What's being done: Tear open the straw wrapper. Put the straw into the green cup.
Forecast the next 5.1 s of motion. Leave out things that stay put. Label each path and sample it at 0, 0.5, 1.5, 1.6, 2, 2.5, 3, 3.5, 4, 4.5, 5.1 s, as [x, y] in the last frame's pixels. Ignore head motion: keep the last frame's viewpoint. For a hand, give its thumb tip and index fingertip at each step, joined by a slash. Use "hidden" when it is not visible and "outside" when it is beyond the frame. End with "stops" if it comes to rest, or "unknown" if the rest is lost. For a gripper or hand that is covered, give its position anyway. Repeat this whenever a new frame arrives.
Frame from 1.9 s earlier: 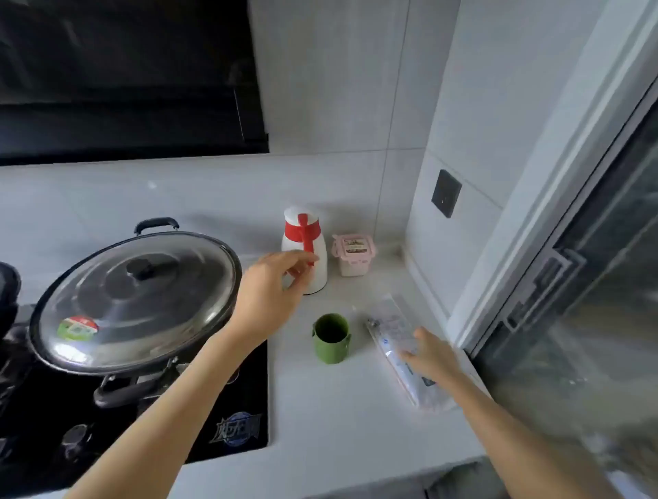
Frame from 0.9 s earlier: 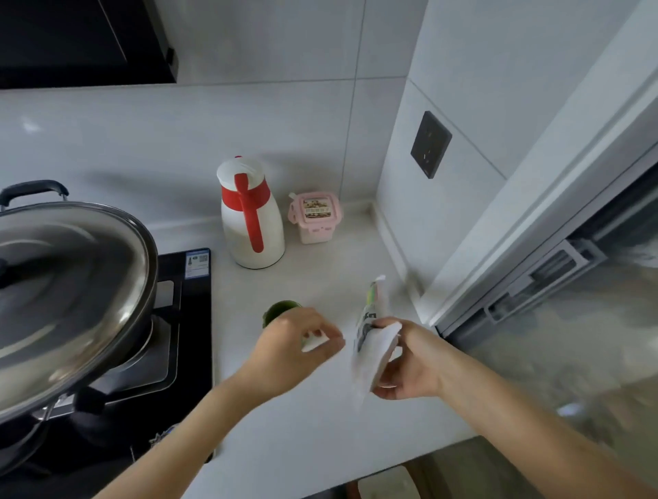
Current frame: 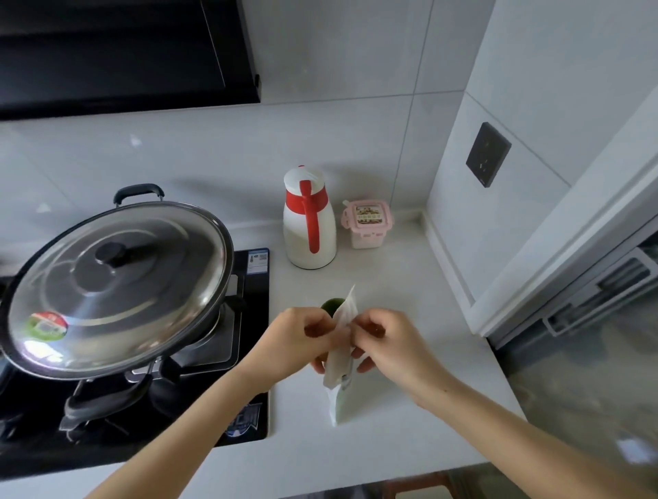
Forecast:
clear plastic straw wrapper: [341, 355] [337, 367] [338, 379] [337, 378] [334, 375] [363, 359] [399, 363] [276, 219] [224, 193] [206, 273] [181, 321]
bunch of green, yellow and pink straws: hidden hidden hidden hidden hidden hidden hidden hidden [360, 293] [355, 245] [336, 245]
left hand: [348, 327]/[331, 344] [335, 344]/[334, 351] [331, 355]/[332, 374] [335, 356]/[328, 373] [312, 345]/[297, 353] [394, 394]/[367, 290] [426, 387]/[391, 315] [344, 257]/[396, 199] [295, 253]/[355, 235] [280, 272]/[311, 223] [266, 290]/[276, 235]
right hand: [350, 326]/[347, 339] [336, 328]/[330, 346] [335, 357]/[341, 363] [336, 357]/[342, 362] [366, 345]/[374, 347] [394, 331]/[403, 337] [438, 320]/[450, 326] [441, 229]/[418, 238] [346, 266]/[323, 258] [360, 226]/[342, 227] [369, 200]/[346, 206]

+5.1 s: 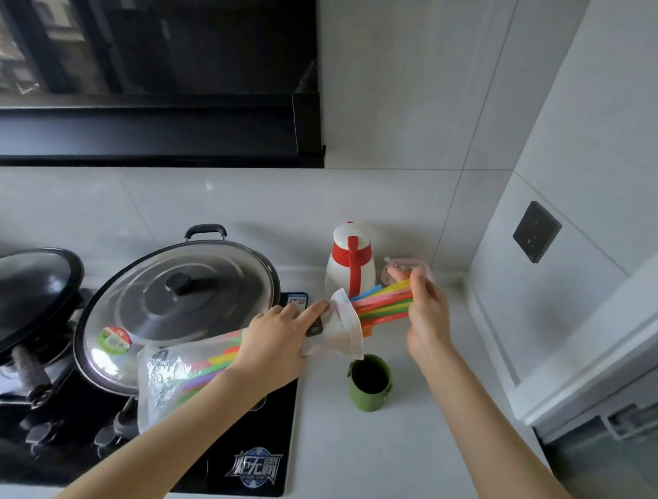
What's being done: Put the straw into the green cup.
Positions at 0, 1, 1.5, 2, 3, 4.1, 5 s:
clear plastic straw wrapper: [231, 355] [221, 389] [177, 376] [191, 364] [227, 367] [183, 347] [192, 354]
bunch of green, yellow and pink straws: [380, 303] [421, 305] [477, 300] [378, 337] [378, 355] [378, 355] hidden
bunch of red, orange and green straws: hidden hidden [326, 305] [342, 307] [383, 317] [483, 295] [378, 338]
bunch of yellow, blue and orange straws: hidden hidden hidden hidden hidden [318, 290] [331, 298]
left hand: [309, 337]/[326, 287] [303, 356]/[317, 312] [254, 338]/[274, 299] [266, 335]/[290, 297] [304, 345]/[326, 302] [257, 318]/[275, 283] [265, 322]/[283, 287]
right hand: [416, 264]/[393, 268] [461, 266]/[448, 272] [511, 256]/[502, 286] [367, 316]/[372, 315] [420, 275]/[404, 281] [586, 240]/[566, 269] [379, 297]/[386, 297]

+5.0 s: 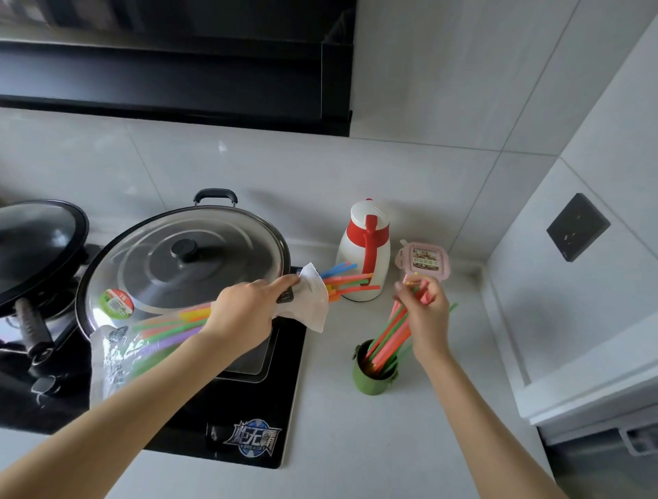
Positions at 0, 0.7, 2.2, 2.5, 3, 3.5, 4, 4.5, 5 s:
clear plastic straw wrapper: [195, 327] [209, 322] [247, 318] [233, 310] [214, 300] [209, 307] [213, 306] [222, 307] [231, 306]
bunch of yellow, blue and orange straws: [344, 281] [359, 284] [455, 297] [520, 292] [515, 309] [406, 317] [402, 323] [402, 342] [402, 342]
bunch of orange and green straws: hidden hidden hidden hidden [347, 269] [345, 270] [349, 272] [362, 273] [375, 284]
left hand: [273, 300]/[295, 264] [292, 298]/[311, 262] [305, 318]/[351, 279] [292, 312]/[336, 275] [278, 288]/[311, 254] [274, 291]/[307, 256] [277, 294]/[309, 258] [290, 296]/[322, 258] [292, 302]/[333, 264]
right hand: [396, 284]/[403, 284] [435, 262]/[424, 266] [555, 248]/[530, 279] [624, 256]/[610, 283] [595, 244]/[580, 283] [409, 257]/[410, 283] [391, 277]/[395, 276] [415, 267]/[416, 254] [423, 280]/[409, 270]

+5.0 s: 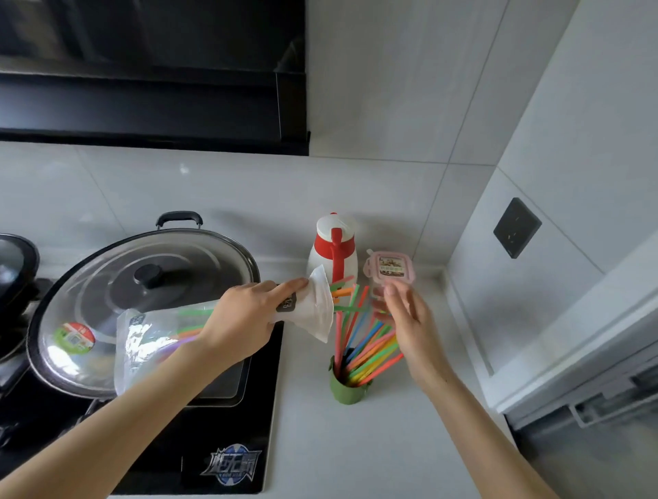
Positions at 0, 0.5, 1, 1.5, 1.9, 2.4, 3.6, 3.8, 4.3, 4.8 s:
clear plastic straw wrapper: [200, 327] [225, 329] [206, 332] [180, 329] [181, 327] [181, 331] [206, 302] [212, 295] [222, 292] [233, 284]
bunch of orange and green straws: [343, 293] [361, 299] [388, 297] [437, 316] [380, 338] [358, 326] [360, 337] stops
left hand: [263, 318]/[301, 278] [287, 321]/[327, 281] [271, 324]/[310, 286] [242, 323]/[282, 284] [244, 314]/[281, 275] [245, 315]/[277, 276] [267, 294]/[295, 259] [267, 286]/[297, 247] [267, 294]/[300, 255] [279, 287]/[313, 247]
right hand: [385, 285]/[372, 277] [367, 277]/[349, 277] [524, 240]/[510, 268] [562, 233]/[537, 276] [377, 250]/[375, 279] [353, 243]/[352, 266] [387, 271]/[377, 274] [419, 285]/[410, 282] [391, 318]/[373, 316] [380, 283]/[375, 286]

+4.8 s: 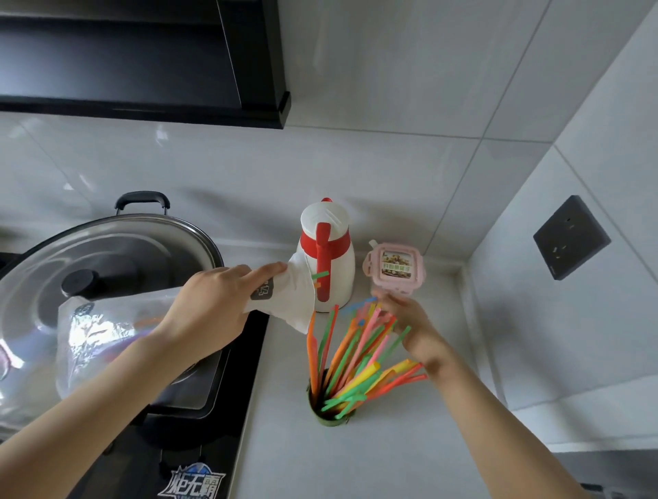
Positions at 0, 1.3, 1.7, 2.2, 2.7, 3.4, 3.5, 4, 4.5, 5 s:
clear plastic straw wrapper: [164, 314] [110, 360] [72, 320] [62, 249] [75, 360] [69, 426] [61, 428] [18, 463] [44, 456] [70, 251]
single blue straw: [358, 307] [337, 381] hidden hidden hidden hidden hidden hidden hidden hidden
bunch of purple, green and orange straws: hidden hidden hidden [265, 478] [299, 447] [327, 407] [381, 413] [323, 435] [284, 450] [284, 450]
left hand: [234, 310]/[279, 262] [203, 344]/[250, 301] [202, 326]/[274, 294] [219, 308]/[306, 294] [176, 346]/[250, 313] [211, 406]/[243, 349] [200, 414]/[230, 350] [161, 430]/[176, 323] [178, 401]/[188, 314] [213, 332]/[304, 322]
right hand: [376, 295]/[369, 297] [345, 340]/[343, 338] [332, 292]/[306, 303] [312, 334]/[292, 335] [369, 330]/[326, 323] [432, 314]/[404, 348] [485, 309]/[460, 362] [349, 297]/[352, 347] [343, 295]/[339, 306] [289, 319]/[249, 322]

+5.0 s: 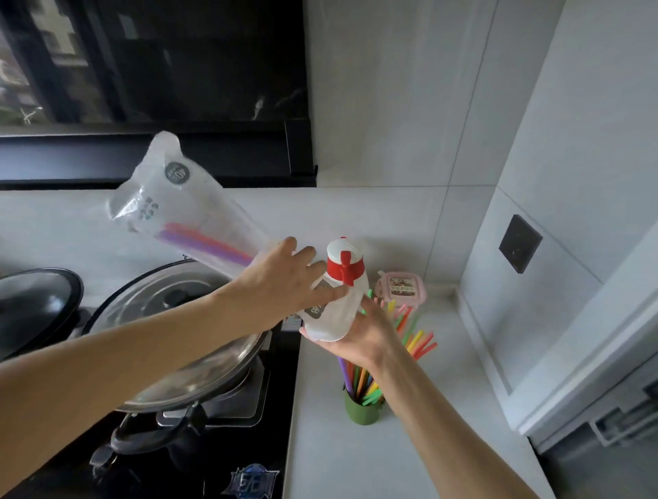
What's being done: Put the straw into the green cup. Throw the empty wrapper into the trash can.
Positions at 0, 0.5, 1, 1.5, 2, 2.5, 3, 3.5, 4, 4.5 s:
clear plastic straw wrapper: [228, 242] [236, 206] [202, 268] [198, 308] [246, 342] [291, 392] outside outside outside outside
bunch of purple and pink straws: [208, 245] [363, 306] [387, 299] [375, 340] [370, 362] [370, 362] hidden hidden hidden hidden
left hand: [297, 296]/[356, 277] [294, 265]/[362, 260] [283, 281]/[328, 258] [271, 285]/[277, 230] [271, 274]/[281, 264] [326, 350]/[348, 320] [359, 435]/[359, 443] outside outside outside
right hand: [341, 290]/[319, 289] [357, 288]/[336, 287] [394, 293]/[392, 295] [374, 334]/[378, 337] [357, 286]/[353, 277] [348, 308]/[362, 305] [402, 363]/[416, 349] outside outside outside

